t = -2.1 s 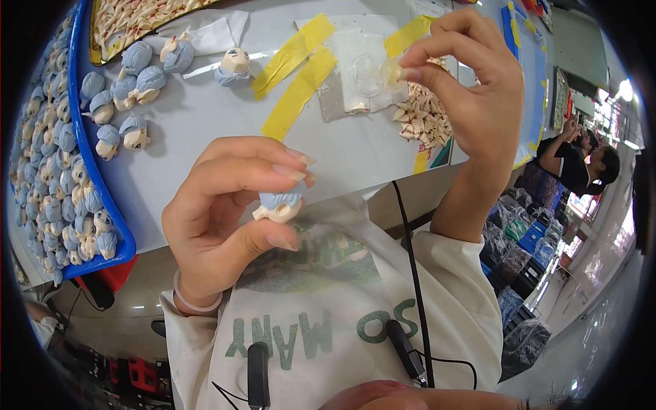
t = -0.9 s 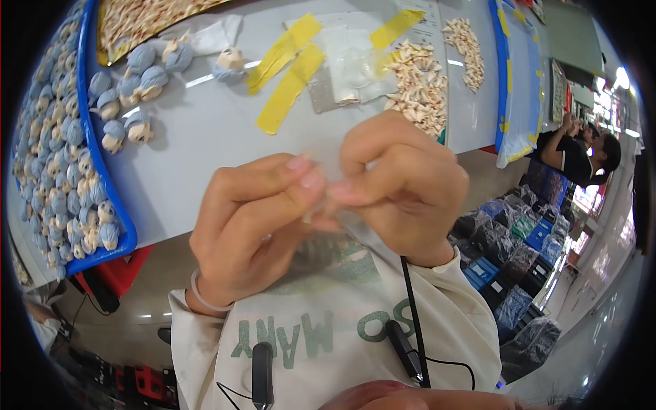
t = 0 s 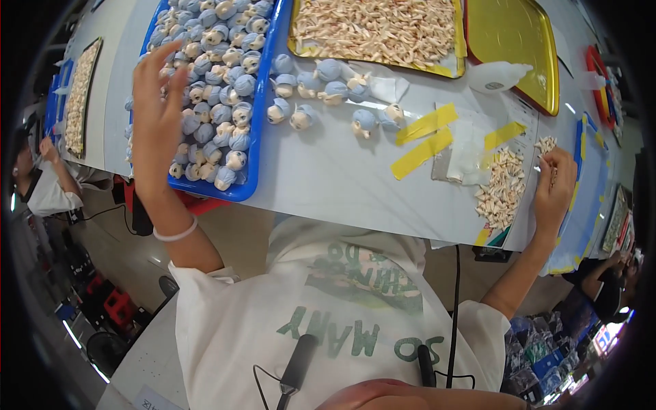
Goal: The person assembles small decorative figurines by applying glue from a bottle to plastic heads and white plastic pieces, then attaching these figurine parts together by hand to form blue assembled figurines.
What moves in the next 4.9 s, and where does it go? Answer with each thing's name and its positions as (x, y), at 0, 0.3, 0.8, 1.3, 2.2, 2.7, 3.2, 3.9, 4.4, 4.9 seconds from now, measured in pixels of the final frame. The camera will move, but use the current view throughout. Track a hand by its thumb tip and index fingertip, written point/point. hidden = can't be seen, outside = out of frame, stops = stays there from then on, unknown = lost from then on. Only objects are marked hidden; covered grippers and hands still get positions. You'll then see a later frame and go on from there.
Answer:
blue-haired figurine head: hidden (210, 57) (294, 189) (387, 216) (398, 215) (398, 216) (401, 204) (409, 242) (367, 151) (372, 131)
small white plastic piece: hidden hidden (530, 170) (539, 215) (505, 173) (481, 162) (485, 160) (425, 235) hidden hidden
left hand: (184, 68)/(183, 45) (211, 67)/(209, 43) (289, 209)/(282, 174) (389, 244)/(403, 203) (399, 237)/(415, 204) (400, 238)/(415, 205) (406, 239)/(413, 193) (408, 242)/(422, 223) (367, 167)/(389, 148) (152, 104)/(153, 84)
right hand: (548, 163)/(550, 157) (564, 181)/(565, 170) (532, 175)/(542, 168) (537, 216)/(548, 209) (507, 174)/(515, 165) (492, 166)/(496, 154) (491, 170)/(500, 158) (421, 242)/(441, 236) (544, 172)/(550, 164) (557, 157)/(557, 152)

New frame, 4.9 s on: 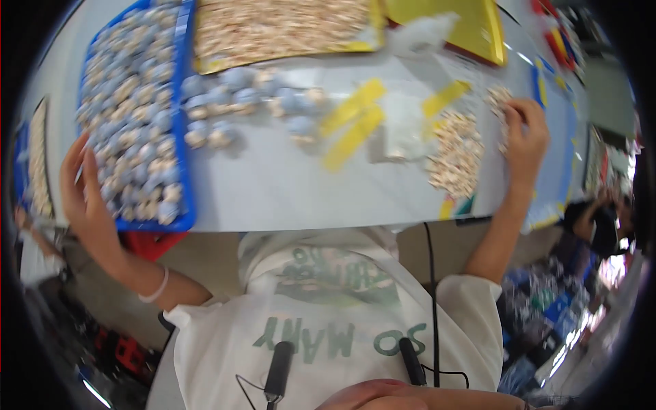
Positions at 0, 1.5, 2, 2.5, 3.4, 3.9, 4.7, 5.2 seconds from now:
blue-haired figurine head: hidden (205, 204) (324, 196) (340, 199) (372, 241) (360, 215) (300, 156) (273, 151)
small white plastic piece: hidden (484, 137) (428, 141) (447, 180) (384, 238) (370, 220) hidden hidden
left hand: (95, 152)/(93, 132) (196, 215)/(199, 174) (326, 236)/(324, 178) (348, 241)/(336, 180) (375, 248)/(380, 217) (363, 225)/(370, 202) (305, 173)/(308, 147) (195, 154)/(188, 128)
right hand: (518, 114)/(517, 109) (492, 144)/(498, 134) (443, 137)/(443, 127) (439, 183)/(455, 167) (377, 234)/(398, 236) (435, 194)/(451, 187) (503, 120)/(509, 120) (503, 118)/(507, 117)

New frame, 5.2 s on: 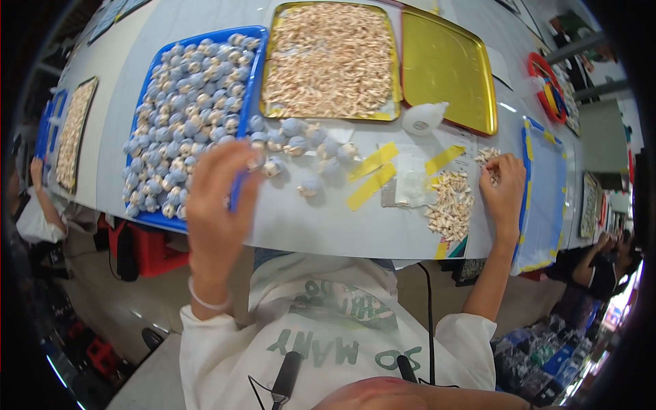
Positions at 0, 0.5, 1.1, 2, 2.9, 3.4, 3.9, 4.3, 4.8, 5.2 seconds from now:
blue-haired figurine head: hidden (196, 89) (287, 226) (358, 226) (359, 224) (348, 222) (355, 236) (367, 236) (369, 249) (370, 261)
small white plastic piece: hidden hidden (487, 219) (424, 182) (427, 217) (423, 223) (427, 232) (408, 241) (377, 254) hidden
left hand: (250, 174)/(253, 153) (201, 95)/(199, 83) (293, 244)/(294, 214) (362, 246)/(359, 209) (364, 243)/(368, 206) (344, 232)/(357, 211) (349, 249)/(364, 216) (366, 260)/(370, 217) (373, 265)/(370, 228) (370, 259)/(382, 240)
right hand: (489, 171)/(493, 170) (503, 180)/(507, 177) (491, 216)/(497, 206) (436, 182)/(438, 174) (421, 221)/(436, 209) (422, 225)/(432, 220) (427, 231)/(436, 227) (406, 245)/(421, 234) (377, 259)/(390, 246) (378, 257)/(388, 257)

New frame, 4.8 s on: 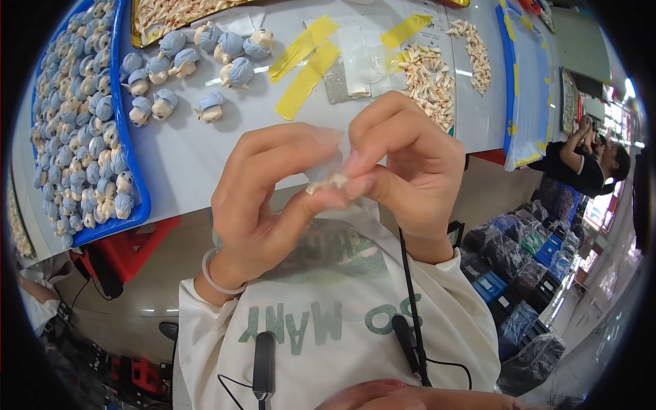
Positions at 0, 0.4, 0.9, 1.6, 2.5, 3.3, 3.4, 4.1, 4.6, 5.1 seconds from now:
blue-haired figurine head: (324, 174) (332, 192) (235, 123) (231, 103) stops
blue-haired figurine head: hidden hidden hidden (78, 117) (287, 182) (293, 155) (295, 148) (299, 134) (298, 131) (309, 149)
small white plastic piece: hidden hidden hidden hidden (462, 40) (482, 89) (484, 90) (418, 55) (394, 57) (391, 101)
left hand: (338, 194)/(317, 142) (332, 185)/(341, 157) (238, 138)/(243, 100) (78, 121)/(72, 103) (303, 207)/(295, 167) (303, 185)/(297, 130) (303, 179)/(298, 125) (306, 158)/(308, 105) (307, 148)/(308, 104) (327, 189)/(308, 120)
right hand: (341, 187)/(357, 165) (342, 181)/(358, 181) (478, 63)/(480, 54) (478, 54)/(477, 44) (473, 45)/(473, 43) (485, 88)/(492, 77) (482, 93)/(491, 83) (430, 54)/(434, 43) (407, 59)/(408, 45) (385, 103)/(399, 85)

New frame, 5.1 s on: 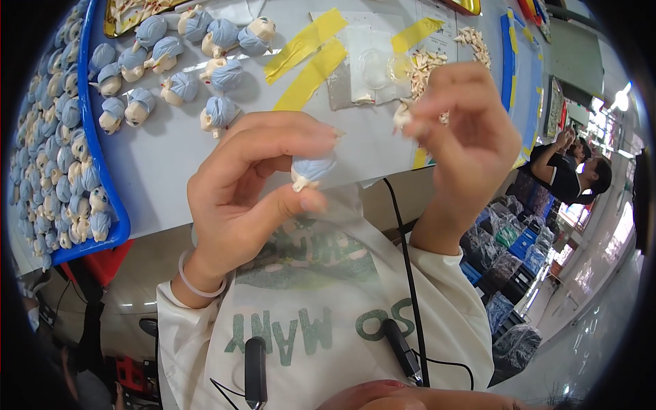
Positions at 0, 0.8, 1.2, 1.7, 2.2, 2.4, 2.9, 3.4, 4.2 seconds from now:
blue-haired figurine head: (312, 169) (316, 193) (252, 166) (205, 161) (168, 141) stops
small white plastic piece: (402, 118) (337, 200) (271, 173) (223, 165) hidden hidden hidden hidden hidden
blue tray with yellow tape: (524, 84) (524, 84) (521, 96) (514, 94) stops
left hand: (334, 219)/(311, 136) (328, 208)/(310, 169) (279, 200)/(237, 143) (234, 182)/(195, 141) (190, 147)/(176, 110) (175, 150)/(153, 114) (52, 204)/(30, 188) (86, 177)/(71, 156) (90, 175)/(83, 154)
right hand: (395, 119)/(414, 101) (364, 185)/(392, 173) (495, 123)/(505, 116) (491, 130)/(505, 115) (471, 114)/(481, 92) (474, 118)/(484, 95) (471, 94)/(494, 74) (462, 60)/(478, 36) (459, 53)/(463, 33)

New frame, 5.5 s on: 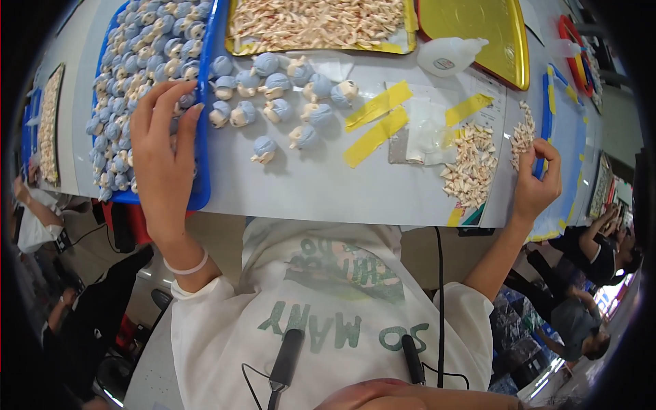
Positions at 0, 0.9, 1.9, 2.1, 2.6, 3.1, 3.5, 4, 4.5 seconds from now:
blue-haired figurine head: (263, 150) (321, 192) (368, 187) stops
translucent white glue bottle: (448, 56) (448, 56) (448, 56) (448, 56) (440, 65) (509, 153) (509, 149) (516, 162) (510, 150)
left hand: (198, 108)/(195, 87) (331, 216)/(321, 180) (369, 211)/(377, 173) (369, 212)/(378, 175) (371, 211)/(380, 175) (371, 210)/(380, 175) (372, 205)/(378, 169) stops
right hand: (531, 148)/(537, 143) (511, 156)/(513, 141) (499, 160)/(506, 156) (497, 154)/(502, 142) (467, 73)/(473, 40) (525, 162)/(514, 127) (517, 150)/(519, 127) (511, 158)/(527, 139) (515, 155)/(515, 129)

